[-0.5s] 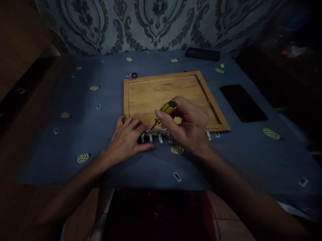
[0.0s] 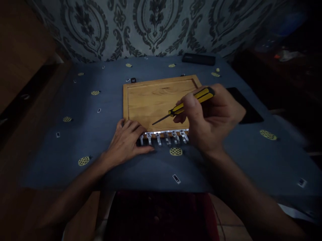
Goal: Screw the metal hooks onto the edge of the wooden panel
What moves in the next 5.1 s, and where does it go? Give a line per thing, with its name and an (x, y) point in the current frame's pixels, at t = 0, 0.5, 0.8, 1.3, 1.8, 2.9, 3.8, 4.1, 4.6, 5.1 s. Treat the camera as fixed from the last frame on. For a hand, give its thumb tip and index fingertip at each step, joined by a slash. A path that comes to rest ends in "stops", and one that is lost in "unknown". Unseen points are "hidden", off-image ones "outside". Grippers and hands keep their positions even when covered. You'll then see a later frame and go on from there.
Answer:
yellow and black screwdriver: (182, 107) (185, 104) (188, 103) (188, 104) (187, 97) (160, 119) (150, 123) (131, 138) (102, 109) (108, 96)
left hand: (156, 149)/(146, 134) (163, 150)/(151, 133) (164, 148)/(152, 133) (164, 146)/(153, 133) (144, 124)/(142, 119) (154, 148)/(149, 133) (126, 129)/(125, 121) (126, 144)/(129, 150) (99, 115)/(100, 118) (105, 100)/(105, 101)
right hand: (182, 96)/(184, 108) (183, 92)/(188, 106) (184, 91)/(194, 108) (184, 92)/(194, 109) (186, 85)/(191, 101) (153, 113)/(165, 122) (150, 118)/(155, 119) (135, 134)/(136, 131) unknown

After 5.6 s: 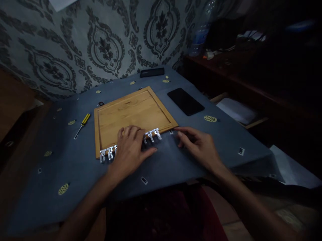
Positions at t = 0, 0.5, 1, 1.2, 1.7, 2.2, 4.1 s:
left hand: (157, 149)/(148, 134) (159, 145)/(154, 132) (157, 141)/(154, 133) (157, 141)/(154, 134) (158, 143)/(152, 132) (97, 154)/(95, 149) (84, 131)/(79, 128)
right hand: (177, 133)/(173, 130) (167, 139)/(164, 135) (159, 140)/(160, 140) (161, 139)/(160, 141) (161, 139)/(160, 141) (167, 135)/(166, 138) (184, 110)/(191, 98)

